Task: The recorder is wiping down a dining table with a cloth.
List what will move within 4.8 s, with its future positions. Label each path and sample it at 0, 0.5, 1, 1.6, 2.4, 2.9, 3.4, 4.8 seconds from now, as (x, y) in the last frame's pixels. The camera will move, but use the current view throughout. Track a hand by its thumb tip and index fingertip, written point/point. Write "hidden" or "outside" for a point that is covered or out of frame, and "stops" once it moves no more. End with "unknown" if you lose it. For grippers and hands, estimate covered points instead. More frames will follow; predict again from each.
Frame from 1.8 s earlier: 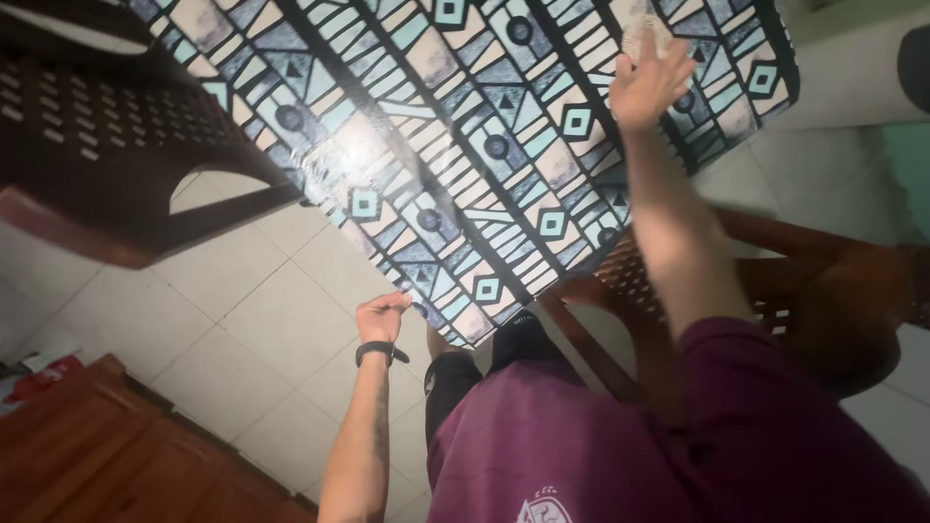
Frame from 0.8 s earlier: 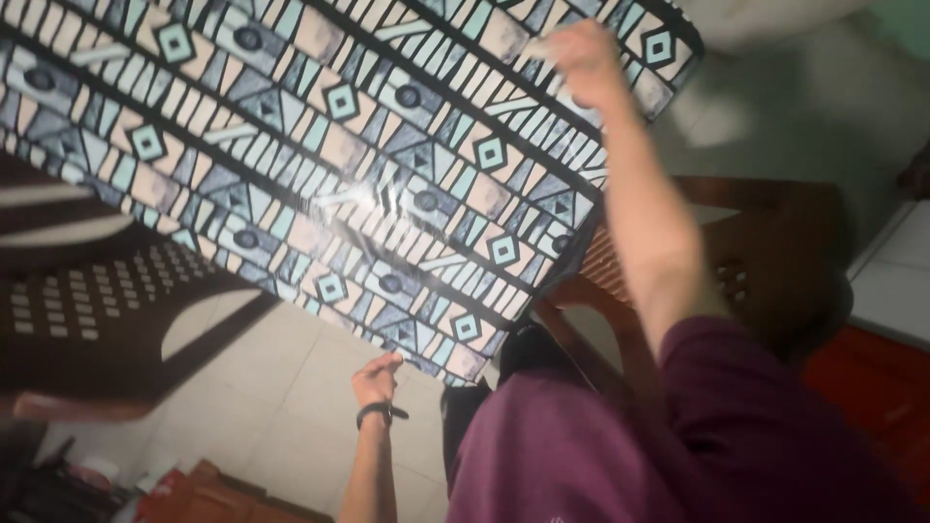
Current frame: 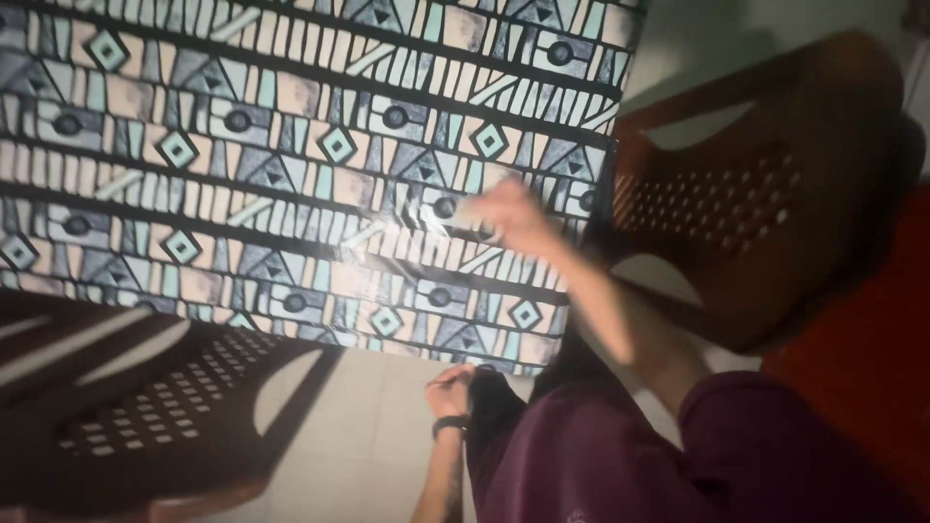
cream knitted cloth: (472, 214) (550, 52) (522, 217) (487, 140) (404, 226) (358, 275) (421, 120) (398, 209)
left hand: (468, 370)/(467, 369) (463, 369)/(466, 368) (468, 344)/(470, 342) (450, 296)/(489, 313) (367, 265)/(418, 277) (366, 272)/(413, 282) (365, 272)/(415, 287) (384, 273)/(434, 290)
right hand: (473, 211)/(459, 223) (552, 81)/(535, 60) (532, 242)/(509, 227) (507, 154)/(493, 141) (444, 97)/(438, 86) (377, 281)/(357, 274) (437, 134)/(430, 117) (419, 219)/(407, 217)

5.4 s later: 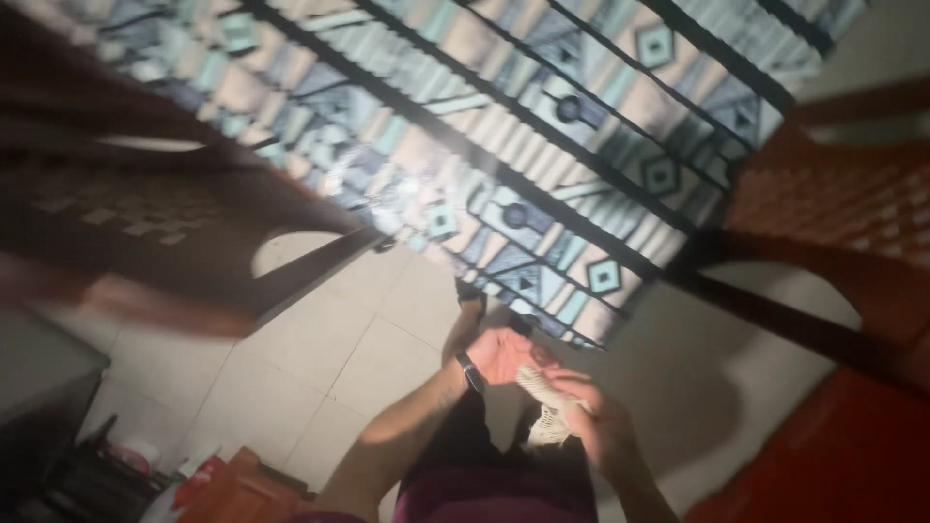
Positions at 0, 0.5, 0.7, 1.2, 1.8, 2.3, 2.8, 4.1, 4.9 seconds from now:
cream knitted cloth: (546, 407) outside outside outside outside outside outside outside outside
left hand: (516, 336)/(535, 350) outside outside outside outside outside outside outside outside
right hand: (563, 406)/(547, 387) outside outside outside outside outside outside outside outside

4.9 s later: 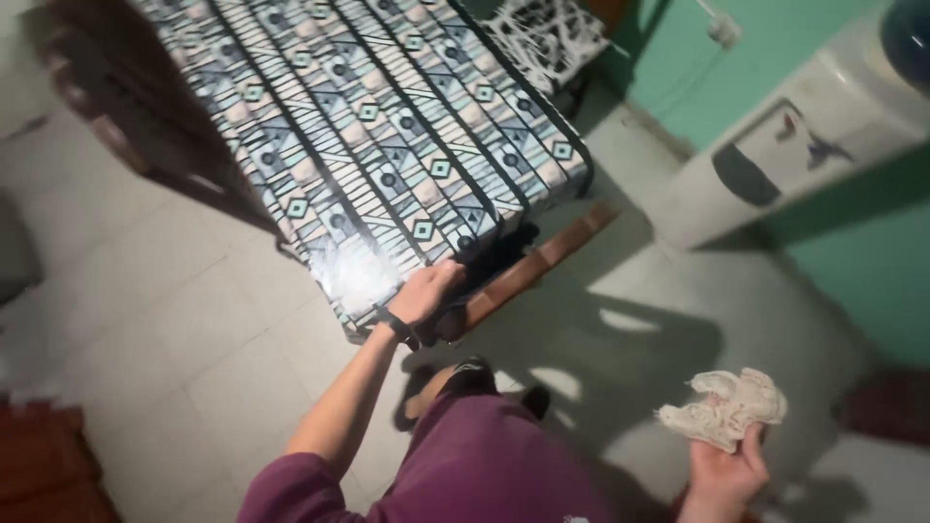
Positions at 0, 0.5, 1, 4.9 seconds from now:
cream knitted cloth: (722, 408) (716, 268) (706, 189) (620, 245)
brown lattice-back chair with patterned cushion: (516, 279) (514, 284) (536, 299) hidden
left hand: (452, 267)/(459, 276) (513, 326)/(500, 280) (523, 350)/(526, 306) unknown
right hand: (760, 425)/(764, 393) (748, 263)/(737, 238) (743, 182)/(725, 159) (632, 224)/(602, 218)

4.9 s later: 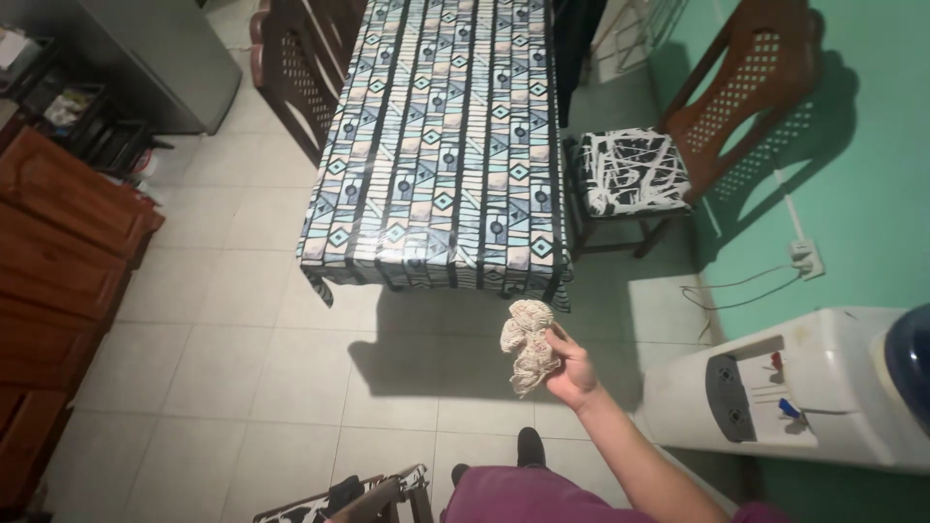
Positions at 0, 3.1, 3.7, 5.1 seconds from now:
cream knitted cloth: (530, 346) (551, 360) stops
right hand: (549, 332)/(532, 314) (572, 349)/(557, 329) stops

